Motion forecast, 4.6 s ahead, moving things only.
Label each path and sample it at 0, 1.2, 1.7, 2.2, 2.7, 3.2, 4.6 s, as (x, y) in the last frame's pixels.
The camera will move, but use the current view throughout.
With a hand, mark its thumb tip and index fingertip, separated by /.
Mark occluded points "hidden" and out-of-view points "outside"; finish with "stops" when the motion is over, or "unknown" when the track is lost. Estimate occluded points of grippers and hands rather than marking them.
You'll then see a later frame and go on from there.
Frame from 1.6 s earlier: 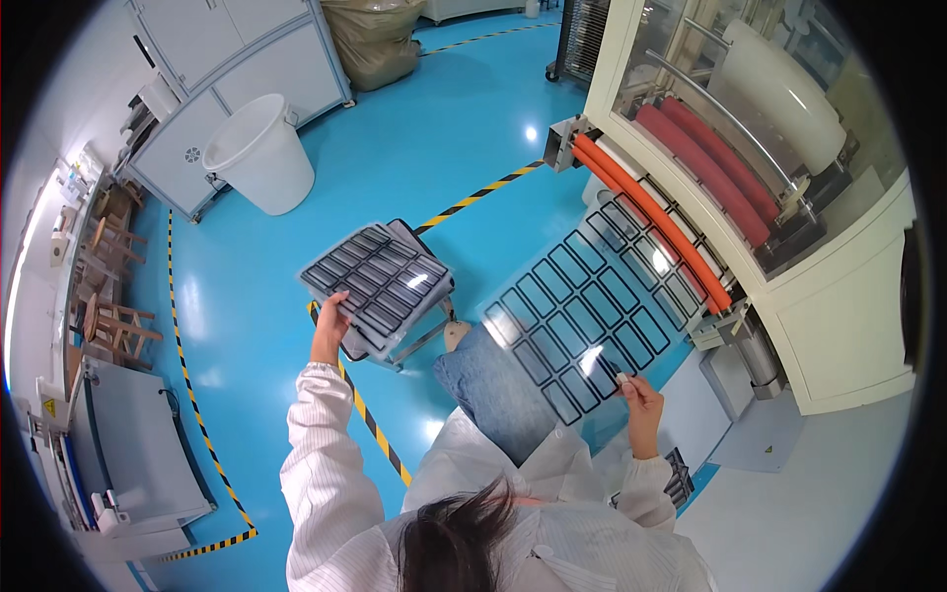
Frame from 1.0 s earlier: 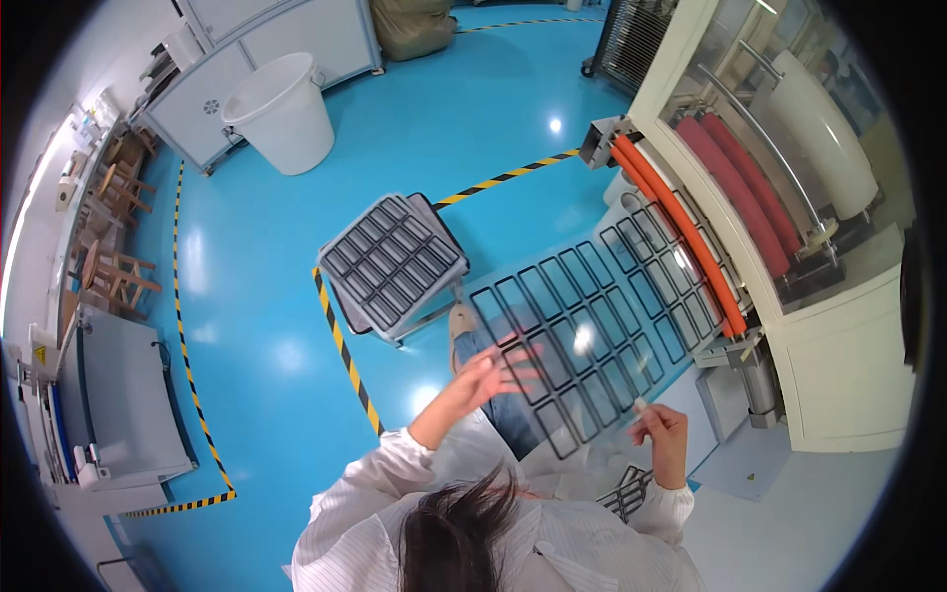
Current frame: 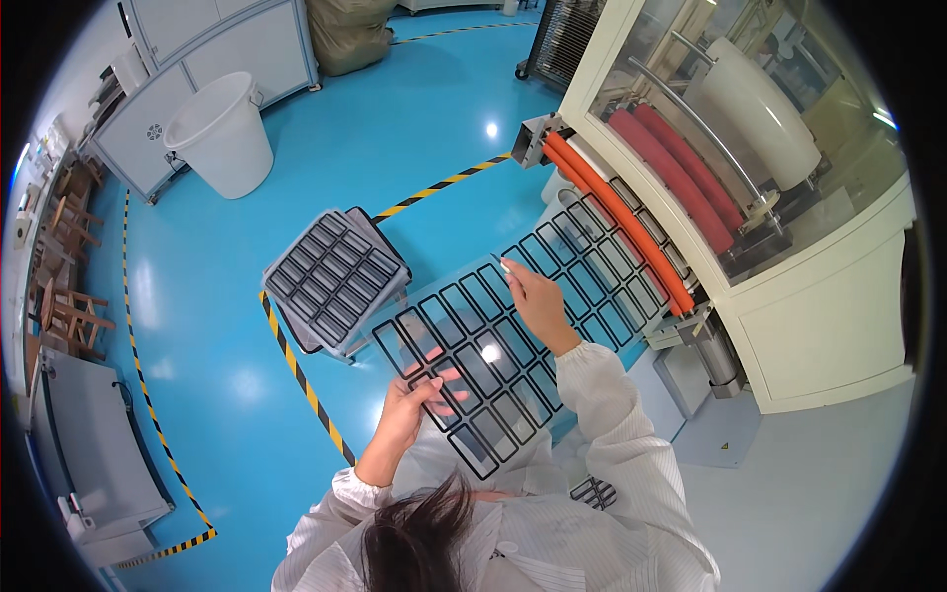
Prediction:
small white-handled knife: (503, 265) (591, 398) (600, 386) (622, 350) (531, 251) (508, 259) (602, 393)
stack of clear sheets with black frames: (471, 363) (424, 382) (433, 362) (503, 336) (490, 347) (474, 358) (396, 366)
left hand: (436, 382)/(438, 350) (385, 396)/(387, 369) (409, 364)/(410, 343) (478, 343)/(479, 325) (465, 355)/(464, 334) (449, 365)/(448, 344) (345, 374)/(350, 352)
right hand: (511, 278)/(506, 262) (600, 403)/(600, 406) (613, 388)/(600, 395) (631, 357)/(622, 354) (538, 263)/(534, 247) (516, 270)/(511, 257) (615, 396)/(604, 404)

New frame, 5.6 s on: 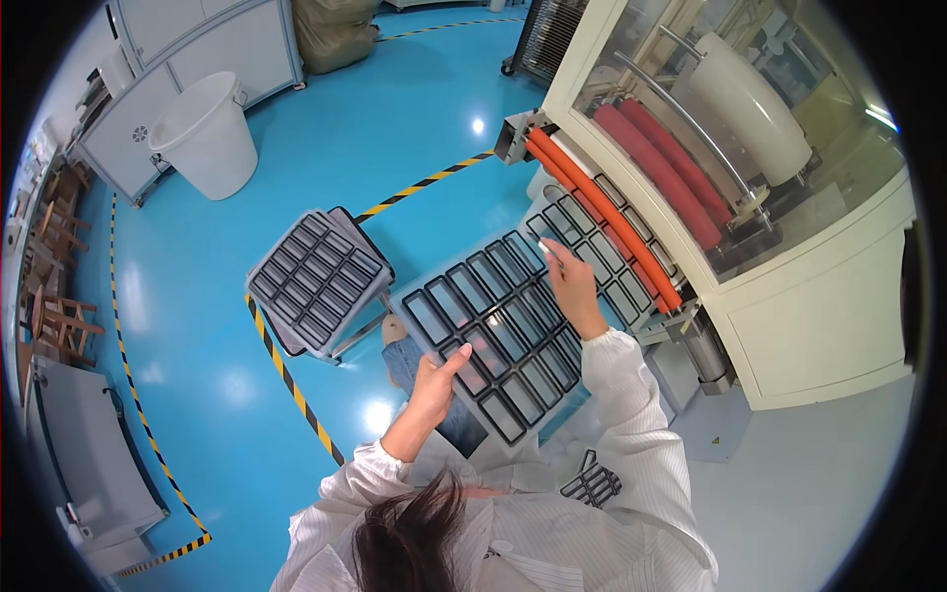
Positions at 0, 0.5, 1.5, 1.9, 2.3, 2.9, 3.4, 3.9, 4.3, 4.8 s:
small white-handled knife: (542, 246) (510, 242) (566, 395) (602, 381) (602, 394) (613, 323) (533, 237) (510, 244) (492, 252) (508, 306)
stack of clear sheets with black frames: (494, 334) (475, 342) (452, 374) (450, 365) (499, 338) (515, 324) (495, 329) (476, 346) (465, 357) (455, 367)
left hand: (467, 346)/(468, 329) (452, 357)/(451, 334) (412, 380)/(413, 359) (419, 368)/(421, 349) (470, 339)/(475, 332) (484, 334)/(485, 331) (474, 349)/(470, 325) (456, 362)/(453, 338) (441, 372)/(441, 352) (427, 384)/(431, 373)
right hand: (549, 256)/(546, 241) (519, 251)/(514, 239) (576, 399)/(574, 394) (615, 383)/(603, 393) (615, 395)/(603, 403) (619, 332)/(612, 323) (539, 250)/(535, 232) (518, 259)/(511, 242) (502, 268)/(495, 251) (522, 323)/(513, 307)

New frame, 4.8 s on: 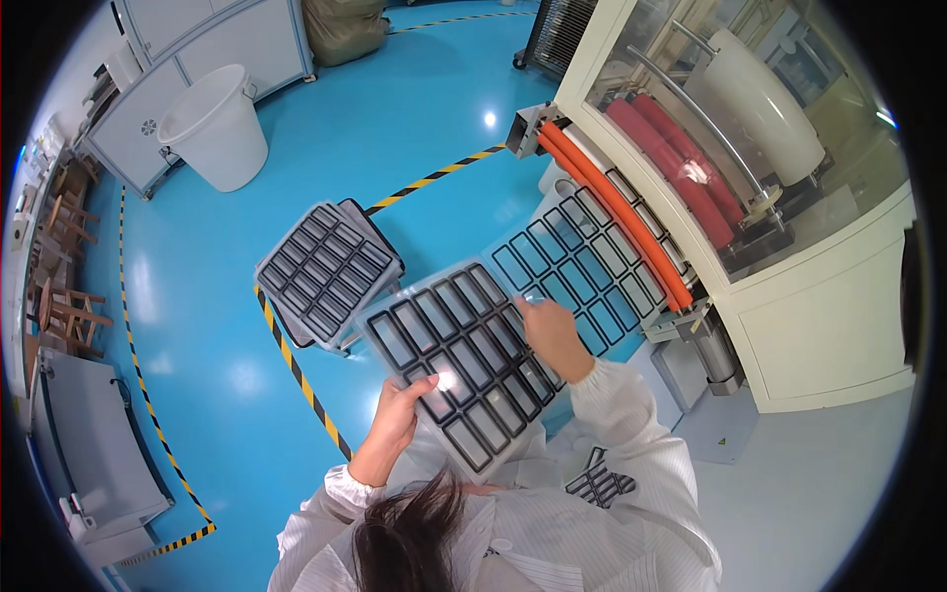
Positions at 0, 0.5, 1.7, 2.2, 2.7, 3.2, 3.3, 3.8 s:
small white-handled knife: (519, 300) (596, 391) (584, 259) (535, 233) (515, 241) (535, 304) (547, 332) (608, 391)
stack of clear sheets with black frames: (465, 363) (447, 363) (520, 324) (495, 332) (481, 346) (468, 358) (463, 362) (455, 358)
left hand: (436, 380)/(441, 368) (424, 377)/(426, 358) (493, 340)/(491, 328) (477, 354)/(476, 342) (458, 367)/(459, 349) (441, 379)/(444, 363) (436, 382)/(439, 365) (419, 377)/(420, 361)
right hand: (533, 319)/(525, 303) (605, 399)/(600, 393) (590, 270)/(587, 253) (541, 245)/(536, 229) (523, 259)/(518, 242) (547, 326)/(541, 304) (560, 353)/(553, 331) (619, 401)/(614, 391)

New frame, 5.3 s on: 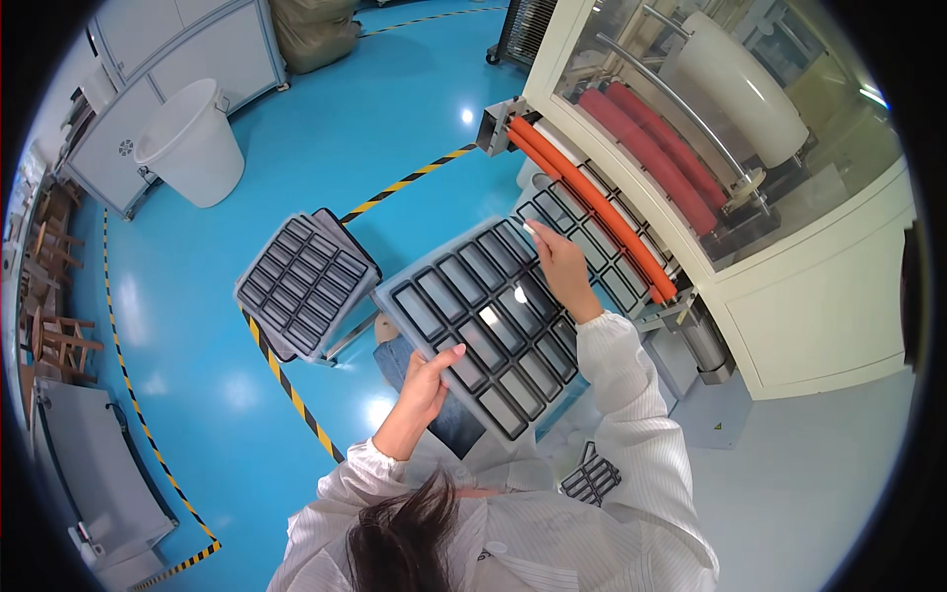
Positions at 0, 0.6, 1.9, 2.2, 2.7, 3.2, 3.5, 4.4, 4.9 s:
small white-handled knife: (528, 228) (495, 237) (594, 364) (587, 372) (579, 387) (579, 414) (589, 295) (482, 244) (487, 284)
stack of clear sheets with black frames: (484, 326) (459, 347) (381, 321) (311, 272) (304, 285) stops
clear sheet with black frames: (589, 244) (589, 244) (589, 244) (589, 244) (589, 244) (506, 314) (494, 325) (452, 358) (434, 372)
left hand: (458, 345)/(458, 338) (436, 362)/(438, 351) (355, 331)/(358, 328) (280, 279)/(282, 280) (254, 299)/(248, 292) (462, 337)/(472, 317) (458, 349)/(463, 323) (431, 370)/(437, 344) (413, 380)/(422, 359)
right hand: (536, 237)/(531, 220) (505, 253)/(497, 234) (602, 376)/(595, 380) (600, 375)/(588, 386) (589, 387)/(577, 398) (593, 410)/(586, 419) (596, 308)/(589, 297) (490, 257)/(484, 242) (503, 305)/(496, 291)

